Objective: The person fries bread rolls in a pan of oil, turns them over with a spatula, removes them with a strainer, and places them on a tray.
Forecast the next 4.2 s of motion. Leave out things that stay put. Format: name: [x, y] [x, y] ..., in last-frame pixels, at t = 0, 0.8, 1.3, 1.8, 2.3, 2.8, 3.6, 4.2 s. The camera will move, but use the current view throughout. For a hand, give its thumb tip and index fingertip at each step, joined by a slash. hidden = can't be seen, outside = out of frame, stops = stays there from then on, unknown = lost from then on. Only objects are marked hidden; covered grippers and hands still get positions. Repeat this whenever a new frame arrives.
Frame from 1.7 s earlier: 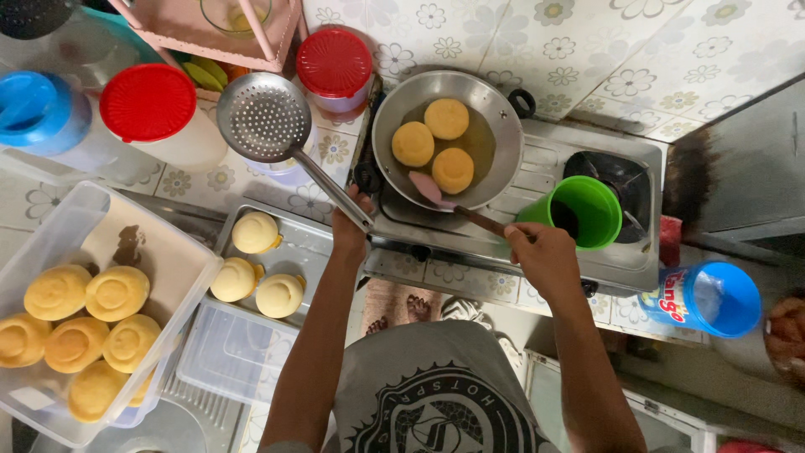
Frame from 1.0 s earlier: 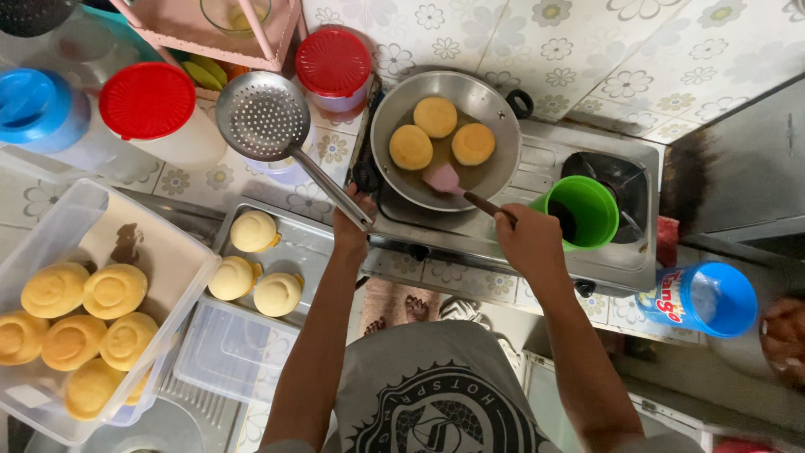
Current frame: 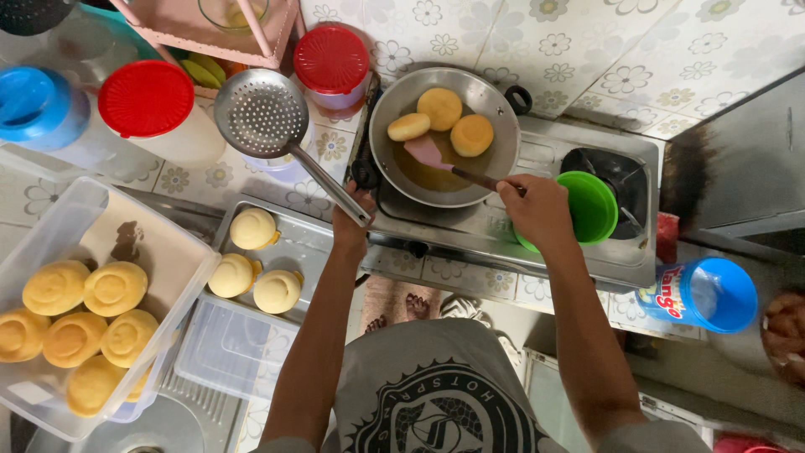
pink spatula with wooden handle: [454, 170] [468, 174] [458, 181] [479, 177] [479, 172] [485, 170] [477, 180] [471, 178]
left hand: [371, 198]/[350, 183] [369, 198]/[352, 183] [367, 197]/[352, 183] [370, 197]/[354, 182] [370, 196]/[353, 183] [369, 197]/[354, 182] [361, 194]/[353, 184] [331, 186]/[343, 182]
right hand: [500, 184]/[501, 181] [501, 190]/[503, 185] [496, 195]/[498, 190] [517, 198]/[516, 194] [518, 195]/[519, 190] [529, 194]/[529, 191] [519, 197]/[518, 195] [500, 197]/[503, 193]

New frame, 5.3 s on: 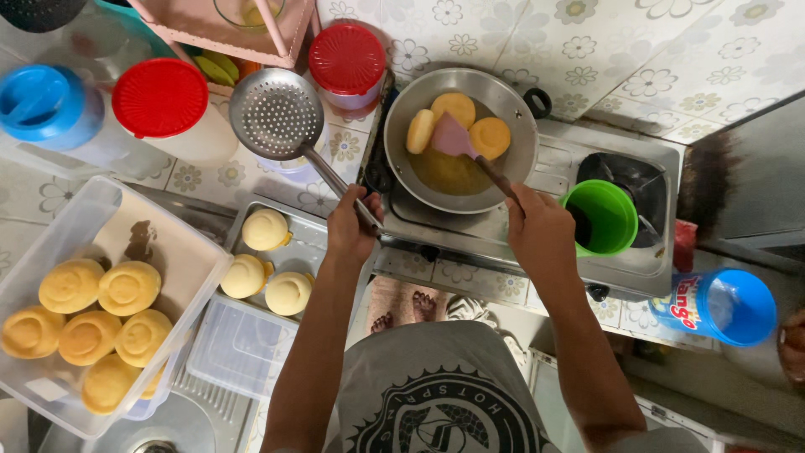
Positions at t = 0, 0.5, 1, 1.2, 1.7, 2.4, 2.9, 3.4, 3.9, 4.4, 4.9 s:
pink spatula with wooden handle: [479, 159] [496, 145] [498, 172] [494, 181] [489, 176] [477, 161] [555, 152] [541, 176] [523, 172] [488, 188] [485, 184]
perforated metal strainer ladle: [280, 121] [287, 118] [279, 122] [286, 120] [289, 125] [300, 120] [334, 126] [365, 126] stops
golden fried bread roll: [420, 131] [437, 149] stops
golden fried bread roll: [489, 137] [489, 137] [489, 137] [489, 137] [489, 137] [489, 137] [489, 137] [489, 137] [489, 137] [450, 177] [440, 175]
left hand: [353, 186]/[364, 192] [349, 191]/[358, 200] [343, 198]/[353, 206] [350, 201]/[358, 210] [348, 203]/[358, 211] [356, 208]/[365, 216] [382, 225]/[390, 238] [405, 233]/[413, 243] [408, 233]/[415, 245] [405, 235]/[413, 247] [401, 232]/[409, 246]
right hand: [508, 197]/[512, 183] [526, 192]/[529, 177] [528, 211]/[526, 200] [523, 219]/[522, 205] [519, 217]/[520, 205] [510, 213]/[516, 198] [574, 205]/[577, 190] [567, 221]/[565, 208] [550, 209]/[549, 196] [530, 221]/[531, 210] [531, 225]/[531, 210]

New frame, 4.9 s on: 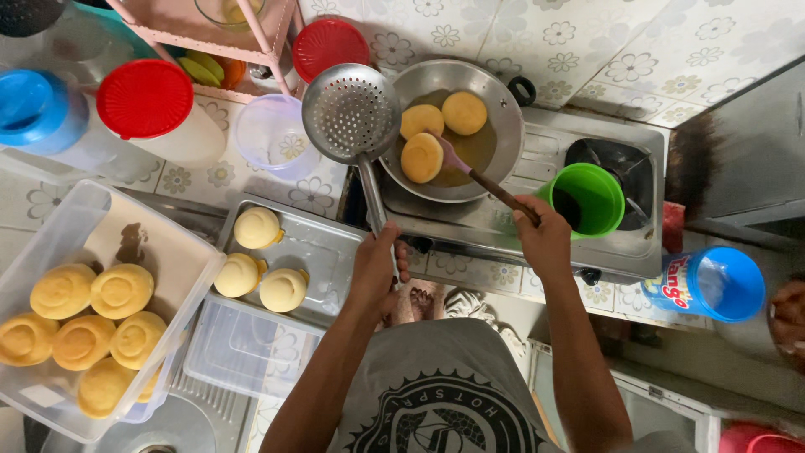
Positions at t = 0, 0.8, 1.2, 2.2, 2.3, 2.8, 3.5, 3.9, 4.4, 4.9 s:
pink spatula with wooden handle: [473, 174] [462, 182] [489, 172] [520, 117] [537, 115] [517, 162] [498, 159] [489, 169] [465, 161] [466, 164]
perforated metal strainer ladle: [353, 121] [360, 121] [365, 124] [445, 136] [435, 132] [402, 113] [384, 112] stops
golden fried bread roll: [421, 157] [421, 150] [454, 134] [441, 139] [434, 134] [407, 111] [384, 112] [380, 113] [385, 109] [379, 105]
left hand: [391, 223]/[400, 237] [396, 223]/[404, 236] [396, 222]/[404, 236] [438, 228]/[444, 242] [435, 223]/[438, 238] [407, 206]/[412, 219] [391, 206]/[400, 220] [387, 207]/[396, 221] stops
right hand: [520, 211]/[520, 198] [512, 212]/[511, 203] [539, 211]/[540, 201] [555, 183]/[560, 165] [564, 181]/[570, 161] [543, 195]/[539, 183] [530, 206]/[533, 191] [516, 209]/[515, 193] [495, 195]/[500, 184] [499, 196]/[501, 183]

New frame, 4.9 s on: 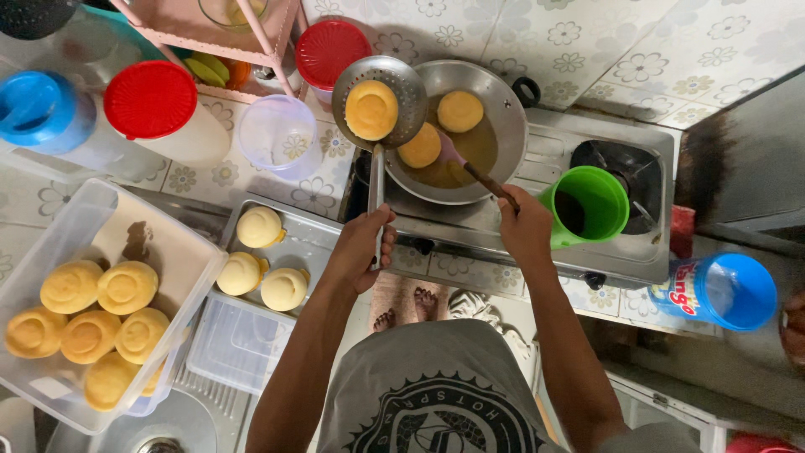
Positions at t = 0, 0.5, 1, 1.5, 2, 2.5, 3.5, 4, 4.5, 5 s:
pink spatula with wooden handle: [468, 166] [490, 151] [506, 152] [515, 153] [527, 156] [505, 140] [505, 161] [483, 194] [527, 157] [521, 168]
perforated metal strainer ladle: [379, 111] [381, 112] [391, 112] [398, 112] [406, 112] [398, 110] [397, 111] [398, 109] [403, 111] [410, 110]
golden fried bread roll: [459, 111] [459, 111] [459, 111] [459, 111] [459, 111] [457, 105] [431, 148] stops
golden fried bread roll: [371, 109] [372, 110] [382, 112] [390, 111] [397, 111] [391, 111] [390, 111] [390, 109] [396, 109] [404, 111]
right hand: [501, 198]/[504, 185] [516, 201]/[515, 183] [533, 199]/[536, 185] [541, 203]/[543, 188] [544, 193]/[547, 182] [527, 172]/[532, 163] [534, 203]/[538, 191] [516, 232]/[516, 219] [551, 207]/[553, 192] [539, 206]/[537, 195]

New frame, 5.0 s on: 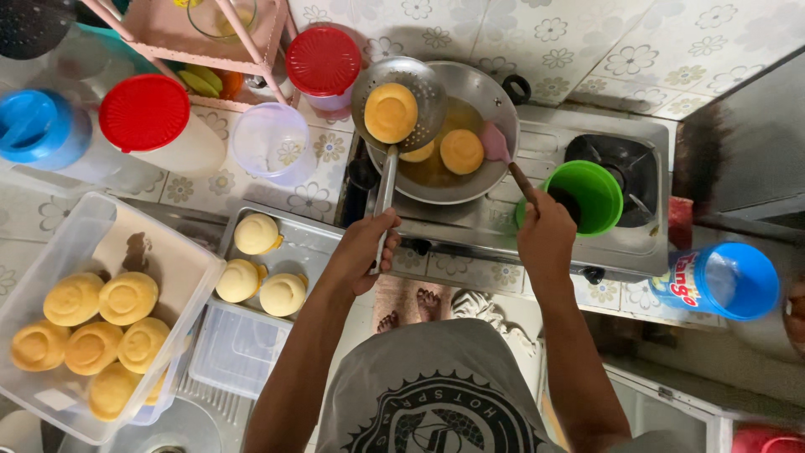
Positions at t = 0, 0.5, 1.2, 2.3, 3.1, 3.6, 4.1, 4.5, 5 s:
pink spatula with wooden handle: [512, 165] [484, 173] [461, 181] [457, 186] [489, 145] [475, 144] [507, 106] [488, 150] [484, 146]
perforated metal strainer ladle: [398, 112] [397, 113] [393, 111] [382, 111] [400, 125] [417, 135] [426, 132] [418, 129] [425, 131]
golden fried bread roll: [462, 151] [439, 160] [414, 165] [414, 155] [442, 98] [423, 109] [435, 109] [430, 102] [433, 92]
golden fried bread roll: [391, 113] [390, 113] [385, 113] [373, 113] [391, 126] [393, 140] [399, 137] [393, 132] [403, 132]
left hand: [391, 210]/[397, 223] [390, 211]/[397, 226] [385, 209]/[394, 223] [377, 208]/[384, 222] [395, 217]/[402, 231] [413, 222]/[418, 236] [413, 219]/[420, 234] stops
right hand: [531, 203]/[530, 191] [516, 206]/[519, 193] [505, 216]/[504, 204] [505, 222]/[505, 211] [541, 198]/[543, 186] [521, 188]/[523, 174] [543, 176]/[550, 156] [553, 217]/[549, 198] [542, 210]/[530, 190]

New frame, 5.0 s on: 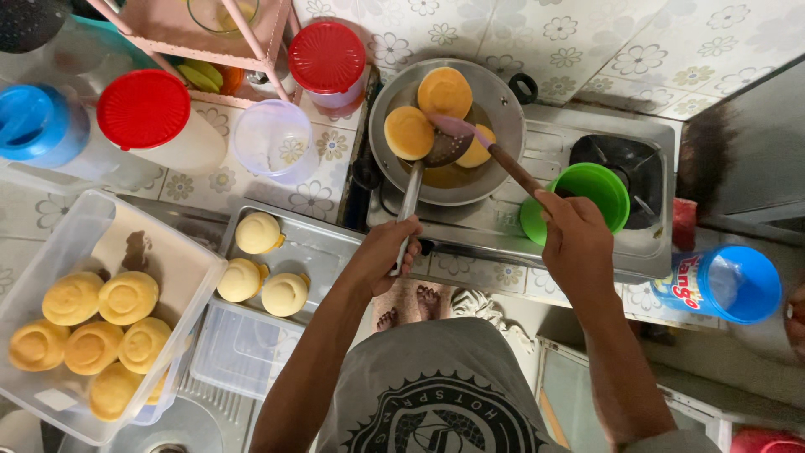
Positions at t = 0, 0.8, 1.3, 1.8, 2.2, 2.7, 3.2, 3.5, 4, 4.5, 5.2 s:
pink spatula with wooden handle: [492, 147] [535, 142] [524, 160] [497, 162] [500, 154] [477, 151] [456, 148] [450, 156] [460, 175] [518, 151] [512, 130]
perforated metal strainer ladle: [431, 131] [414, 123] [413, 122] [402, 114] [401, 110] [400, 108] [399, 104] [396, 104] [391, 104] [404, 102] [419, 112]
golden fried bread roll: [475, 148] [475, 148] [475, 148] [438, 166] [420, 153] [420, 153] [415, 145] [411, 149] [422, 147] [490, 109] [448, 120]
golden fried bread roll: [444, 94] [423, 93] [424, 87] [414, 76] [412, 73] [410, 71] [410, 67] [408, 67] [401, 66] [412, 65] [426, 74]
golden fried bread roll: [409, 132] [390, 131] [390, 125] [380, 118] [378, 114] [377, 112] [376, 108] [374, 108] [368, 109] [384, 108] [401, 120]
left hand: [414, 217]/[421, 231] [400, 214]/[408, 228] [402, 212]/[408, 227] [394, 209]/[399, 224] [388, 206]/[398, 222] [389, 202]/[396, 219] [388, 199]/[395, 215] [386, 199]/[395, 216] [385, 198]/[393, 215] [412, 197]/[419, 212] [444, 200]/[450, 213]
right hand: [550, 213]/[538, 193] [570, 210]/[576, 189] [548, 202]/[546, 186] [534, 215]/[537, 199] [532, 197]/[534, 183] [500, 189]/[507, 176] [493, 186]/[493, 172] [485, 191]/[488, 177] [507, 209]/[507, 200] [568, 206]/[571, 193] [534, 186]/[538, 172]

